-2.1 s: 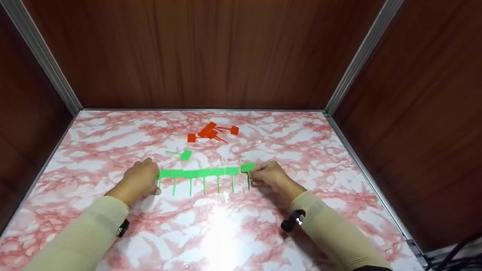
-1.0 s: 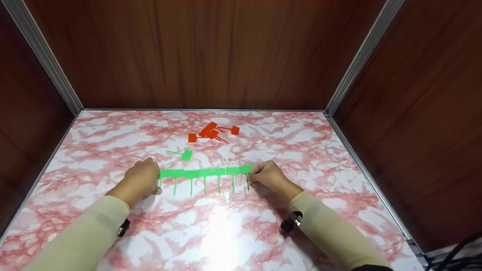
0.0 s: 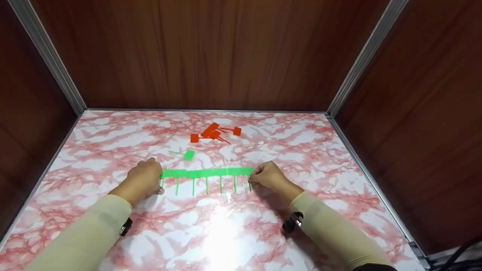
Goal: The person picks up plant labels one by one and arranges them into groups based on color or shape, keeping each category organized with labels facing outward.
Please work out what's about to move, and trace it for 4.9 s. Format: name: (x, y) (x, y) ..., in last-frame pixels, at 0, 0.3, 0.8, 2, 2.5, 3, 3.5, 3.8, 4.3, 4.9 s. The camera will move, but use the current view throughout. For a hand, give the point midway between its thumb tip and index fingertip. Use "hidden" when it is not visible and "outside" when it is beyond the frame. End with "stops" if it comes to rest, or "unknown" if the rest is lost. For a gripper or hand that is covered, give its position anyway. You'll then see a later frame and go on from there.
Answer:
green plant label: (188, 155) (188, 155) (188, 155) (188, 155) (188, 153) (193, 151) (196, 145) (198, 143) (193, 145) (193, 146)
right hand: (253, 177) (254, 177) (253, 177) (194, 160) (187, 163) (194, 161) (188, 159) (192, 161) (202, 154) (206, 152)

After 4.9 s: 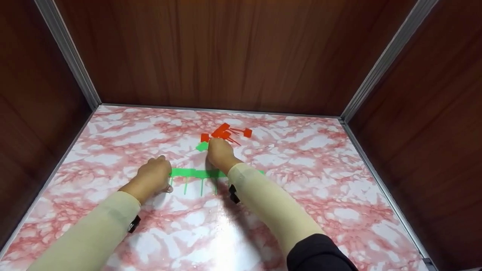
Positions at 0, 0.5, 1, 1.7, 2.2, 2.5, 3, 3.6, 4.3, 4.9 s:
green plant label: (203, 146) (202, 146) (202, 147) (200, 146) (217, 142) (232, 142) (255, 149) (268, 164) (272, 171) (272, 173)
right hand: (216, 152) (209, 149) (213, 149) (213, 145) (231, 142) (241, 141) (264, 148) (277, 163) (281, 171) (279, 175)

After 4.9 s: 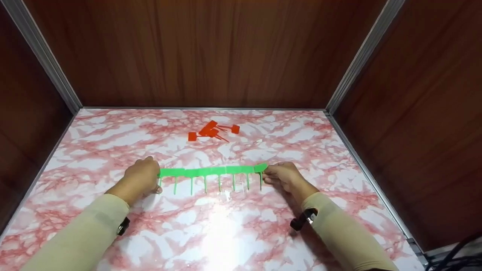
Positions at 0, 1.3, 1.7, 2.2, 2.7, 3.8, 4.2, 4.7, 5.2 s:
red plant label: (213, 133) (213, 133) (213, 133) (213, 133) (213, 133) (213, 131) (216, 129) (222, 124) (219, 124)
right hand: (268, 169) (265, 158) (251, 144) (237, 137) (227, 136) (231, 145) (232, 141) (232, 135) (224, 134)

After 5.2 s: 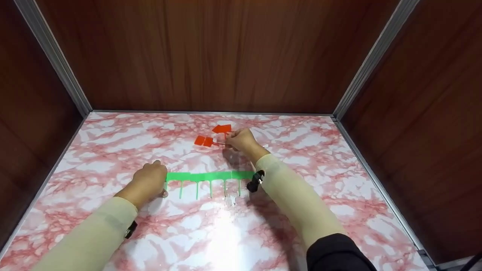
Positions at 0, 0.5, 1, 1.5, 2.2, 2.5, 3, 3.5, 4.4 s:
red plant label: (225, 129) (216, 137) (208, 149) (206, 154) stops
right hand: (230, 139) (219, 147) (214, 158) (209, 163) stops

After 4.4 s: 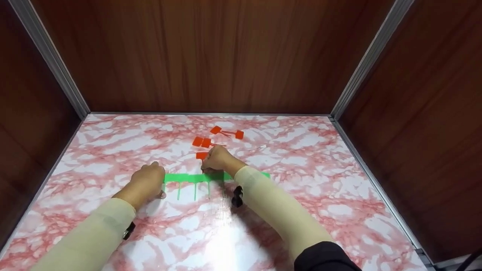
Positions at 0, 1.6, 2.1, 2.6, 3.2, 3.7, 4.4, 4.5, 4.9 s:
red plant label: (206, 142) (206, 143) (208, 141) (209, 141) (214, 138) (215, 134) (218, 138) (217, 140) (218, 145)
right hand: (207, 166) (224, 150) (221, 151) (222, 151) (227, 151) (226, 144) (225, 150) (225, 151) (222, 154)

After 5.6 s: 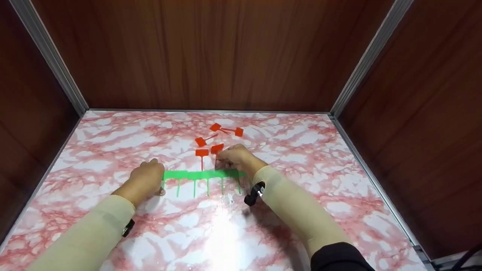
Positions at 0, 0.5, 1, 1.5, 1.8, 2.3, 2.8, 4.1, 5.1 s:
right hand: (220, 156) (219, 157) (219, 158) (220, 161) (222, 158) (229, 147) (232, 133) stops

